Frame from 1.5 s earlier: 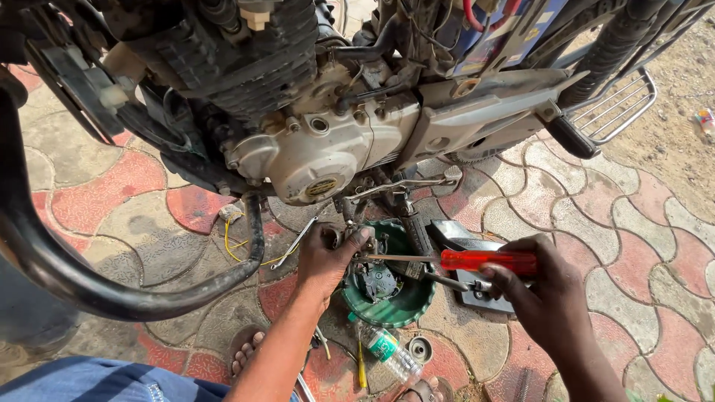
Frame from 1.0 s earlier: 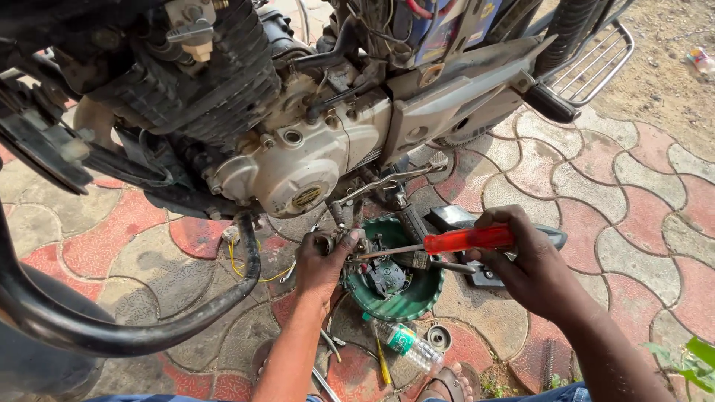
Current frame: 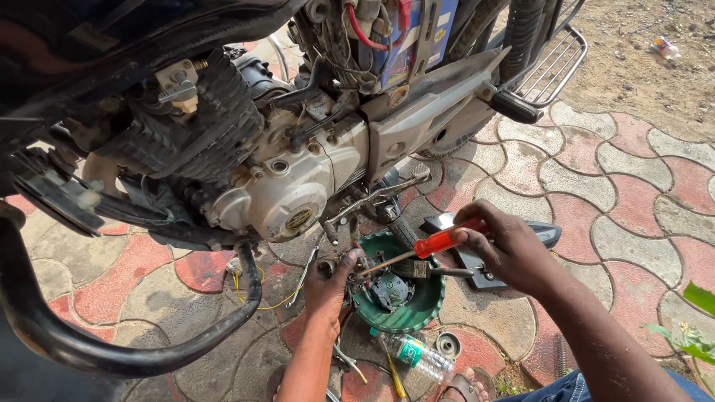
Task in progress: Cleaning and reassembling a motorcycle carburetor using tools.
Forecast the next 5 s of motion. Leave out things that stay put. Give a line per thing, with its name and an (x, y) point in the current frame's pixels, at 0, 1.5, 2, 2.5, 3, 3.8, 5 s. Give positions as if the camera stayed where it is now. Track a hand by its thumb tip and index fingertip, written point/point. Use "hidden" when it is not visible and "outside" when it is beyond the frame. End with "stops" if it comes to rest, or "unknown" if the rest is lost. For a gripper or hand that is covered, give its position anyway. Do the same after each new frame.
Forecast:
red-handled screwdriver: (428, 247) (431, 250) (433, 254) (436, 255) (431, 253) (431, 252) (551, 264)
metal carburetor: (343, 274) (344, 271) (352, 276) (354, 279) (353, 279) (359, 280) (372, 272)
left hand: (356, 256)/(342, 255) (354, 257)/(334, 259) (364, 262)/(332, 257) (369, 264)/(349, 268) (366, 264)/(349, 264) (368, 264)/(359, 268) (384, 262)/(359, 262)
right hand: (452, 241)/(461, 221) (464, 252)/(464, 221) (459, 257)/(464, 231) (460, 250)/(470, 240) (456, 249)/(460, 229) (459, 252)/(464, 224) (609, 222)/(612, 235)

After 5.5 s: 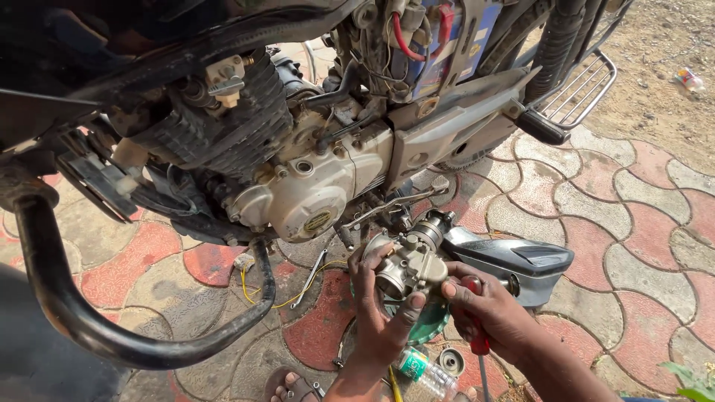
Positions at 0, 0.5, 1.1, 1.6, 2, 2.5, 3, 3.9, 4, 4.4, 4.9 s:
red-handled screwdriver: (479, 341) (466, 298) (513, 269) (513, 241) (501, 247) (492, 251) (484, 253) (481, 261) stops
metal carburetor: (411, 268) (411, 300) (382, 284) (400, 294) (399, 297) (401, 299) (391, 303) (374, 299) (376, 298) (377, 293) (380, 292)
left hand: (428, 296)/(386, 244) (384, 272)/(399, 263) (371, 267)/(372, 260) (399, 282)/(395, 275) (398, 282)/(397, 274) (397, 284)/(397, 278) (390, 286)/(392, 279) (374, 283)/(368, 273) (377, 283)/(370, 273) (378, 275)/(373, 266) (379, 276)/(376, 266)
right hand: (447, 282)/(431, 274) (431, 326)/(422, 283) (519, 228)/(530, 194) (561, 211)/(577, 181) (539, 222)/(564, 194) (529, 230)/(551, 200) (528, 242)/(535, 217) (527, 255)/(525, 243) (524, 253)/(527, 242) (526, 239)/(529, 224) (504, 252)/(518, 231)

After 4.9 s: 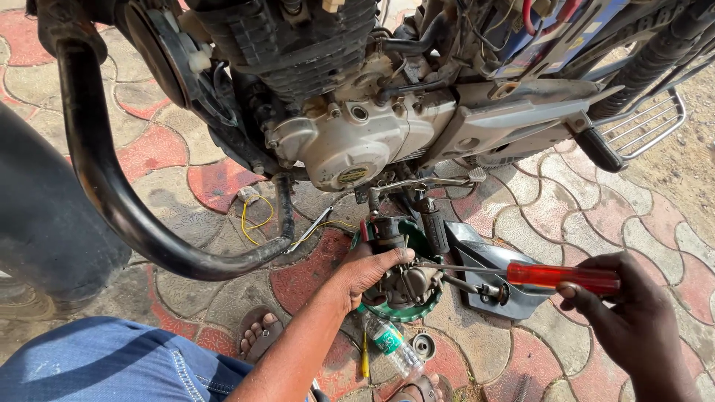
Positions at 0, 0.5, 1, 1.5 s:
red-handled screwdriver: (520, 272) (517, 272) (503, 266) (499, 262)
metal carburetor: (403, 274) (402, 275) (390, 264) (387, 260)
left hand: (410, 258)/(405, 247) (407, 256)/(400, 246) (397, 244)/(393, 244) (394, 234)/(384, 231)

